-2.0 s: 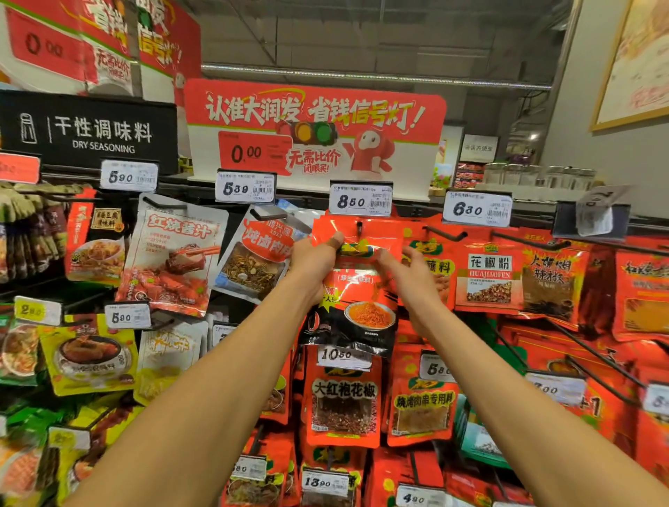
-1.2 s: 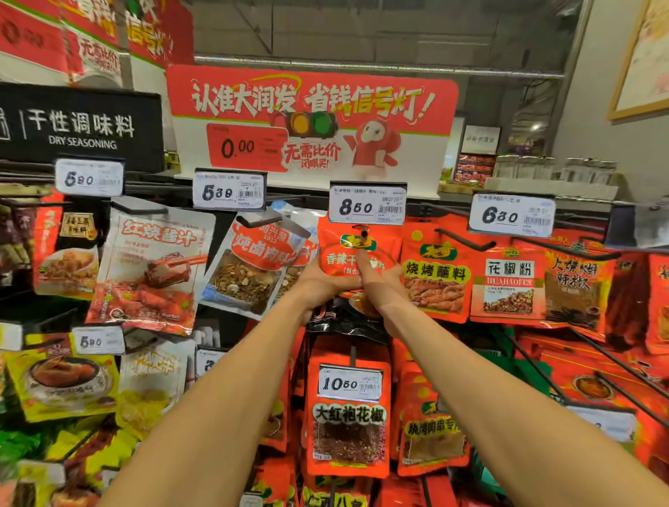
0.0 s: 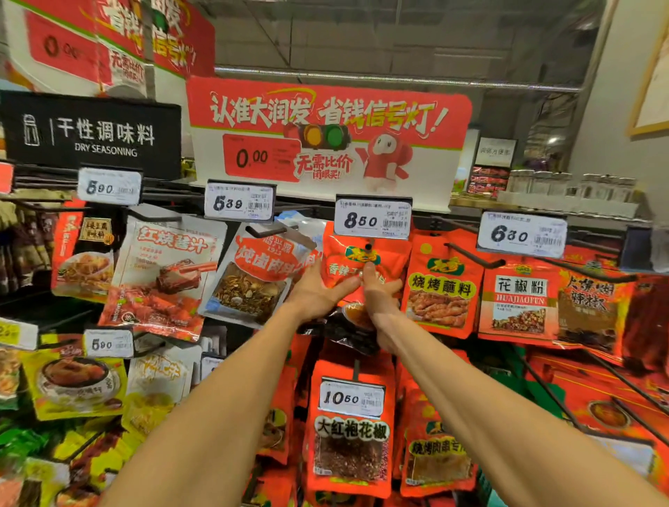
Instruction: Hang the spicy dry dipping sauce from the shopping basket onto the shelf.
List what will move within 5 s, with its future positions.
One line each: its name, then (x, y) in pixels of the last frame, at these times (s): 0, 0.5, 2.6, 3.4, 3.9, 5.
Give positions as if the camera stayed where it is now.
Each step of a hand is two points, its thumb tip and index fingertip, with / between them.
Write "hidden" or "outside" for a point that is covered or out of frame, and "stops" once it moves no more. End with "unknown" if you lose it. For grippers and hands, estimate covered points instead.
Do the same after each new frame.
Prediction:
red spicy dry dipping sauce packet: (361, 277) (367, 286) hidden hidden hidden (364, 301)
left hand: (361, 282)/(339, 264) (371, 292)/(331, 267) outside outside outside outside
right hand: (372, 263)/(399, 282) (382, 267)/(404, 278) outside outside outside outside

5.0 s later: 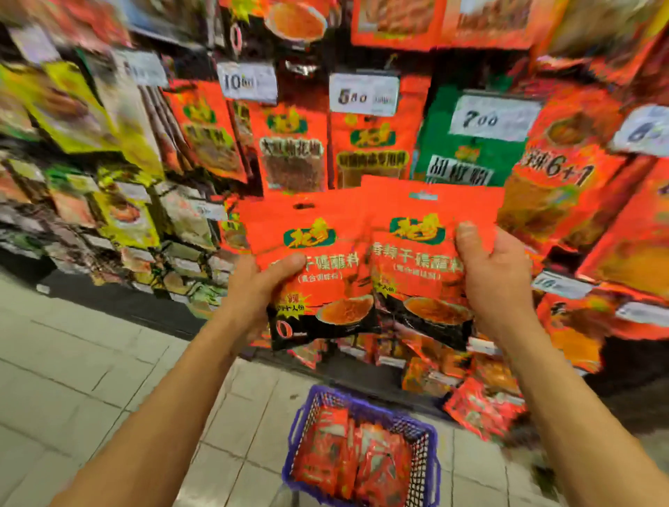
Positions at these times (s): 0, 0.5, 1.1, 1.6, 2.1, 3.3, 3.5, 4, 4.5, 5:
red spicy dry dipping sauce packet: (310, 267) (164, 53) outside outside outside outside outside outside outside outside
red spicy dry dipping sauce packet: (429, 261) (326, 42) outside hidden hidden hidden hidden hidden hidden hidden
left hand: (301, 264)/(300, 245) (138, 2)/(168, 16) outside outside outside outside (279, 2)/outside outside/(271, 18) outside outside
right hand: (464, 217)/(441, 220) outside outside outside outside outside outside outside outside outside

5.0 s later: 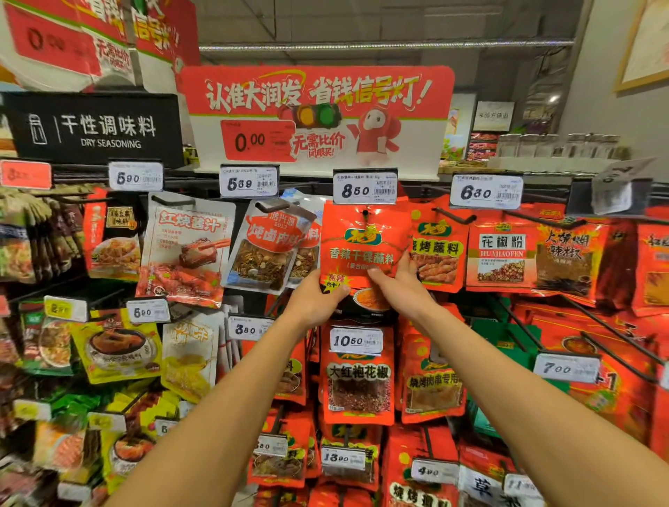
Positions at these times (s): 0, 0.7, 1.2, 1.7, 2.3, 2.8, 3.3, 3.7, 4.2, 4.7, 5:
red spicy dry dipping sauce packet: (364, 259) (351, 270) stops
red spicy dry dipping sauce packet: hidden hidden outside outside outside outside outside outside outside outside (337, 430)
red spicy dry dipping sauce packet: hidden hidden outside outside outside outside outside outside outside outside (483, 440)
left hand: (349, 282)/(338, 272) (355, 348)/(373, 355) outside outside outside outside outside outside outside outside (353, 410)/(340, 387)
right hand: (368, 266)/(406, 246) (490, 362)/(486, 377) outside outside outside outside outside outside outside outside (485, 381)/(485, 379)

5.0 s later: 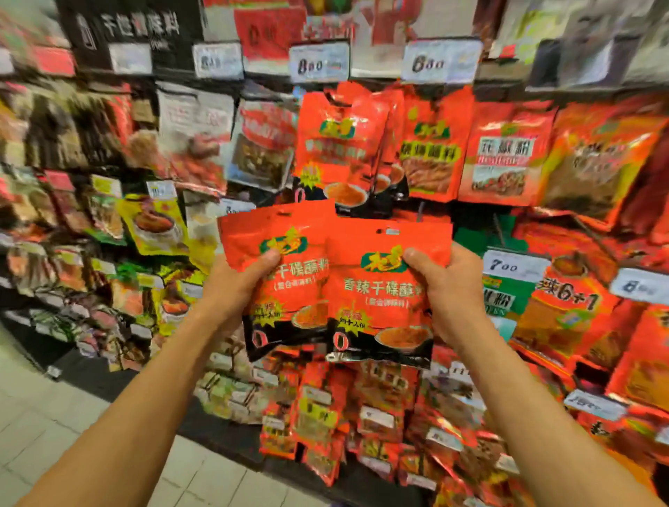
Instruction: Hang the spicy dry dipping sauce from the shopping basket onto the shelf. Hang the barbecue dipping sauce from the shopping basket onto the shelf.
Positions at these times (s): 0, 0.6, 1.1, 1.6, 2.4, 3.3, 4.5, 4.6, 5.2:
red spicy dry dipping sauce packet: (280, 277) (286, 193) (327, 191) (360, 172) (358, 162) (315, 152) stops
red spicy dry dipping sauce packet: (385, 291) (335, 147) (361, 157) hidden hidden hidden hidden hidden hidden
left hand: (284, 257)/(278, 239) (236, 132)/(246, 131) (279, 117)/(280, 125) (314, 91)/(316, 103) (322, 190)/(304, 147) (357, 365)/(367, 372) outside outside outside
right hand: (404, 248)/(405, 246) (343, 85)/(346, 111) (357, 101)/(356, 116) (381, 86)/(379, 105) (329, 163)/(380, 136) (446, 392)/(442, 399) outside outside outside

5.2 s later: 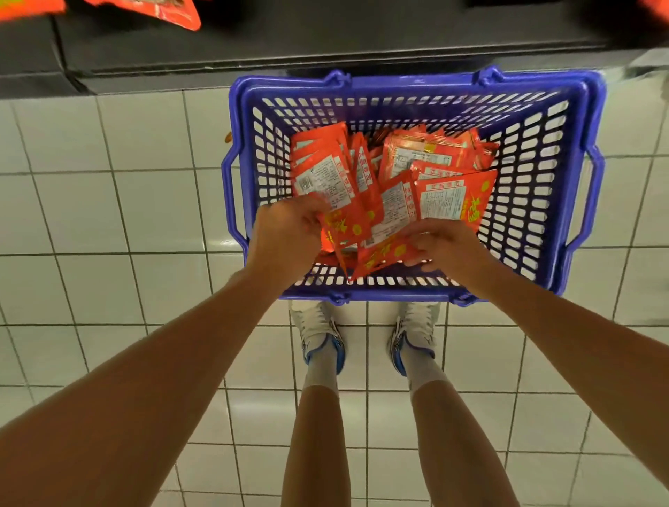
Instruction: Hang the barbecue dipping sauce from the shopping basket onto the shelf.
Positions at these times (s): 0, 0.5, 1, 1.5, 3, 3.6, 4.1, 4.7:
orange barbecue dipping sauce packet: (334, 197) (362, 231) (329, 234) hidden hidden hidden hidden hidden
orange barbecue dipping sauce packet: (387, 225) (402, 236) (495, 182) hidden hidden hidden hidden hidden
left hand: (312, 216)/(326, 206) (333, 223)/(330, 225) (339, 38)/(368, 55) unknown
right hand: (408, 242)/(399, 235) (427, 236)/(431, 234) (594, 72)/(609, 65) unknown

